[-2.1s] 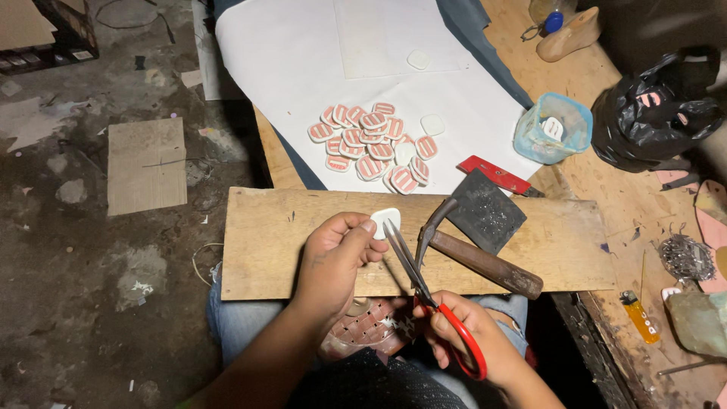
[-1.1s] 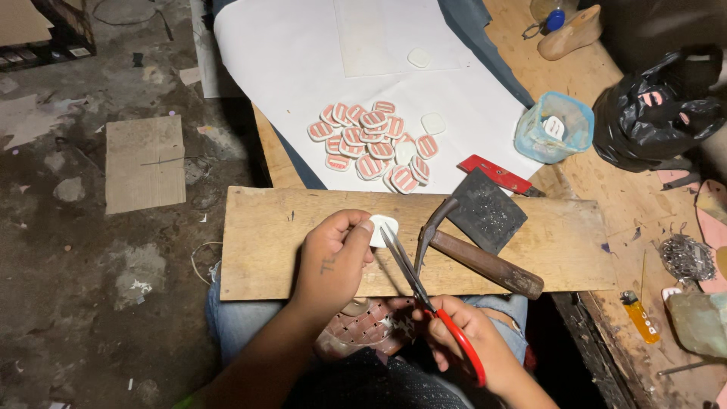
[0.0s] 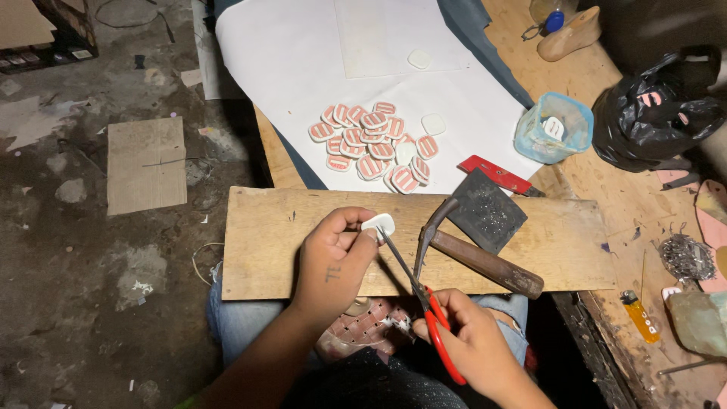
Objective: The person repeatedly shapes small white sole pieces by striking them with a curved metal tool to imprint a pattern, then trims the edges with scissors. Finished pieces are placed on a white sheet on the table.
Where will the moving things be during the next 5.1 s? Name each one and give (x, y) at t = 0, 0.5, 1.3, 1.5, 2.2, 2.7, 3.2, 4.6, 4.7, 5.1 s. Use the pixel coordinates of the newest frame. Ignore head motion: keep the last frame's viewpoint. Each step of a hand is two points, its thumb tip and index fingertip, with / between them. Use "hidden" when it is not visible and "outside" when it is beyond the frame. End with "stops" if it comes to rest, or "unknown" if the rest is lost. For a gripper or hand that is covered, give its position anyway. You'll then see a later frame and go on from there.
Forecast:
red-handled scissors: (424, 300) (420, 293) (422, 289) (419, 292) (420, 295) (515, 216) (526, 205) stops
wooden-handled cobbler's hammer: (466, 254) (466, 254) (466, 254) (466, 254) (466, 254) (466, 254) (462, 254) (464, 349) (482, 330) (492, 286)
white and pink buckle piece: (378, 226) (379, 223) (378, 225) (380, 220) (378, 220) (377, 234) (389, 240) (410, 282) (405, 274) (429, 287)
left hand: (372, 235)/(375, 220) (371, 229)/(372, 223) (370, 230)/(368, 225) (370, 228)/(369, 225) (369, 229)/(367, 224) (367, 241)/(369, 219) (377, 245)/(376, 231) (399, 288)/(404, 263) (397, 284)/(402, 259) (422, 294)/(425, 276)
right hand: (418, 327)/(423, 308) (423, 321)/(429, 297) (429, 318)/(439, 291) (423, 319)/(426, 295) (423, 315)/(418, 308) (523, 245)/(546, 227) (464, 273)/(475, 244) (448, 343)/(452, 324) (461, 331)/(460, 313) (450, 298)/(454, 289)

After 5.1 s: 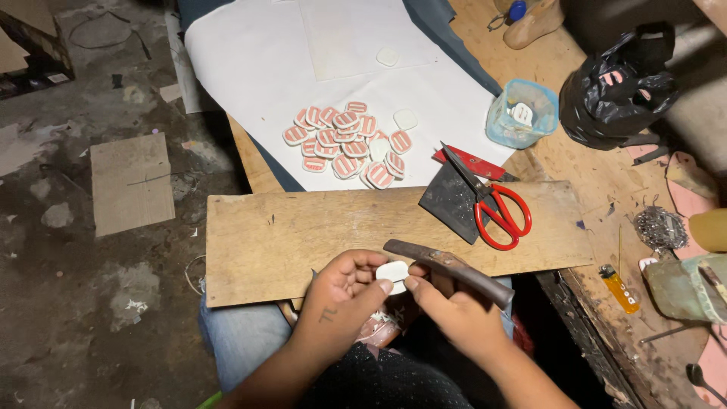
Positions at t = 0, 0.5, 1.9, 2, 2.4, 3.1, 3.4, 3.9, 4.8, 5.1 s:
wooden-handled cobbler's hammer: (449, 270) (420, 306) (442, 234) (438, 233) (403, 213) (389, 246) (406, 241) (393, 228) (408, 214) (431, 225)
white and pink buckle piece: (392, 276) (376, 262) (366, 231) (366, 230) (364, 225) (364, 225) (362, 224) (360, 222) (361, 227) (369, 218)
left hand: (385, 283)/(387, 267) (367, 270)/(369, 253) (359, 251)/(363, 241) (357, 250)/(361, 239) (357, 240)/(358, 237) (349, 238)/(350, 234) (350, 240)/(349, 235) (354, 239)/(356, 223) (357, 244)/(356, 218) (361, 230)/(363, 218)
right hand: (411, 284)/(416, 276) (394, 307)/(400, 286) (436, 258)/(442, 227) (425, 251)/(432, 232) (398, 237)/(401, 217) (384, 263)/(375, 238) (393, 256)/(390, 229) (377, 240)/(380, 211) (394, 231)/(397, 212) (430, 256)/(441, 228)

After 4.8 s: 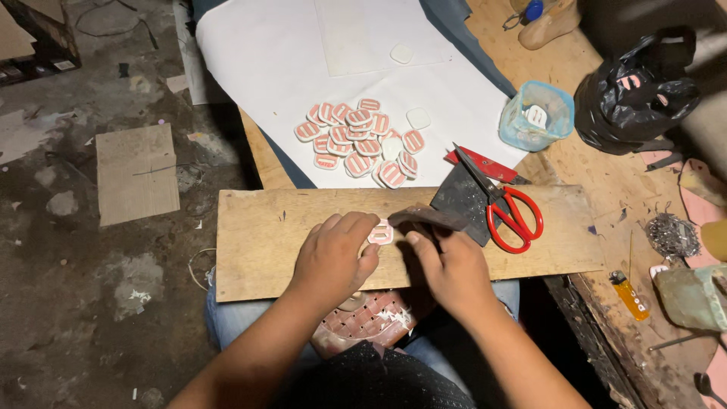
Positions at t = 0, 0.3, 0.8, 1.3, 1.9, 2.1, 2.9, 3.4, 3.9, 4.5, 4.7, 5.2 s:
wooden-handled cobbler's hammer: (427, 220) (452, 232) (438, 297) (449, 282) (422, 309) (439, 290) (424, 241) (402, 231) (403, 225) (448, 269) (436, 287) (426, 298)
white and pink buckle piece: (381, 232) (388, 223) (390, 239) (402, 256) (390, 246) (400, 256) (376, 240) (366, 236) (373, 245) (374, 243) (373, 256) (383, 264)
left hand: (375, 249)/(375, 222) (380, 235)/(382, 223) (379, 243)/(381, 231) (385, 260)/(392, 252) (378, 249)/(384, 244) (385, 259)/(392, 254) (370, 273)/(378, 251) (369, 271)/(375, 249) (368, 270)/(373, 253) (368, 248)/(370, 233) (376, 252)/(380, 239) (374, 270)/(384, 260)
right hand: (414, 238)/(417, 218) (452, 264)/(463, 236) (426, 299)/(430, 264) (424, 288)/(422, 270) (413, 304)/(411, 275) (413, 295)/(415, 275) (409, 259)/(413, 236) (387, 251)/(386, 228) (396, 246)/(398, 232) (430, 277)/(418, 263) (412, 293)/(416, 281) (405, 309)/(403, 291)

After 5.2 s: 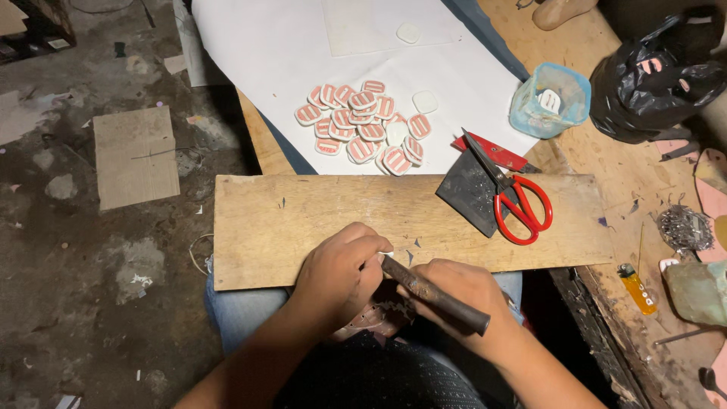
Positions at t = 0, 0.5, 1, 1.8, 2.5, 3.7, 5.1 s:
wooden-handled cobbler's hammer: (431, 293) (426, 299) (423, 306) (424, 298) (444, 239) (421, 249) (453, 232)
white and pink buckle piece: (385, 256) (386, 259) (389, 254) (387, 256) (387, 237) (383, 239) (374, 219)
left hand: (375, 262)/(386, 251) (379, 258)/(385, 246) (376, 254)/(380, 246) (374, 260)/(379, 254) (377, 255)/(382, 245) (374, 261)/(375, 251) (360, 221)/(361, 220)
right hand: (408, 304)/(406, 285) (412, 297)/(412, 281) (406, 309)/(408, 292) (401, 305)/(405, 290) (442, 266)/(445, 238) (422, 273)/(410, 236) (430, 237)/(427, 206)

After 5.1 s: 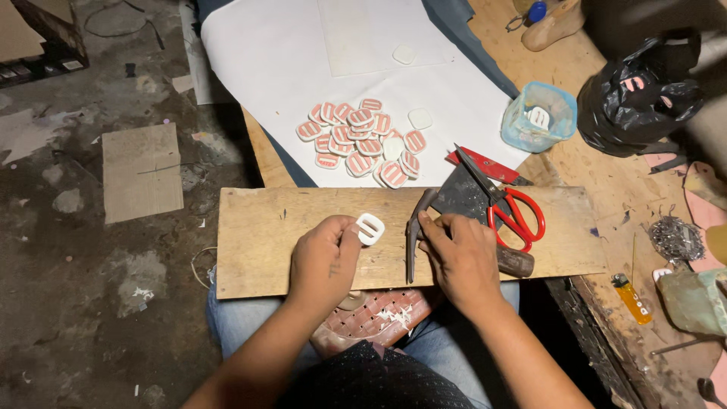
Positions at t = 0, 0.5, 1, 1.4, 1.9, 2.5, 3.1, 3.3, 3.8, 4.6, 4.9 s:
red-handled scissors: (500, 198) (500, 198) (500, 198) (500, 198) (500, 198) (500, 198) (505, 195) (486, 223) (422, 291) stops
white and pink buckle piece: (369, 228) (372, 225) (379, 228) (505, 139) (538, 121) stops
white and pink buckle piece: (415, 141) (415, 141) (415, 141) (415, 141) (415, 133) (381, 216) (374, 221) (373, 219) (368, 218) (369, 227) (369, 228)
left hand: (356, 230)/(357, 229) (360, 221)/(360, 221) (364, 221)/(368, 220) (379, 206)/(374, 202) (382, 209)/(372, 208) (382, 219)/(383, 191) (367, 229)/(366, 212) (363, 220)/(362, 210) (353, 215)/(359, 215) (356, 218)/(367, 226) (356, 220)/(364, 226)

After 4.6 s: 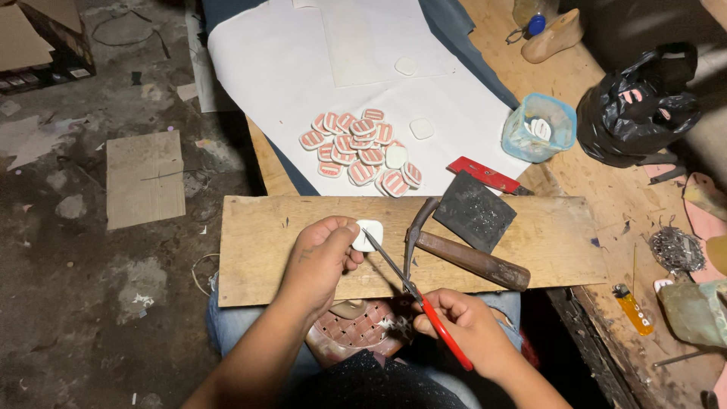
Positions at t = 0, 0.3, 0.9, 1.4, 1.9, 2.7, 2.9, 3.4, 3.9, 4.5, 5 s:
red-handled scissors: (419, 299) (420, 298) (414, 297) (409, 297) (408, 293) (409, 292) (407, 296) (415, 311) (410, 308) stops
left hand: (354, 226)/(365, 235) (354, 228)/(362, 235) (357, 234)/(358, 221) (356, 235)/(359, 230) (355, 235)/(360, 234) (357, 237)/(358, 235) (355, 240)/(359, 227) (345, 222)/(352, 219) (344, 221)/(357, 224) (349, 224)/(364, 233) (344, 223)/(353, 231)
right hand: (418, 323)/(416, 313) (419, 324)/(422, 320) (411, 325)/(419, 312) (405, 326)/(414, 309) (407, 325)/(412, 314) (414, 320)/(418, 308) (410, 334)/(413, 312) (417, 345)/(407, 324) (420, 326)/(400, 317) (416, 329)/(406, 321) (410, 336)/(408, 329)

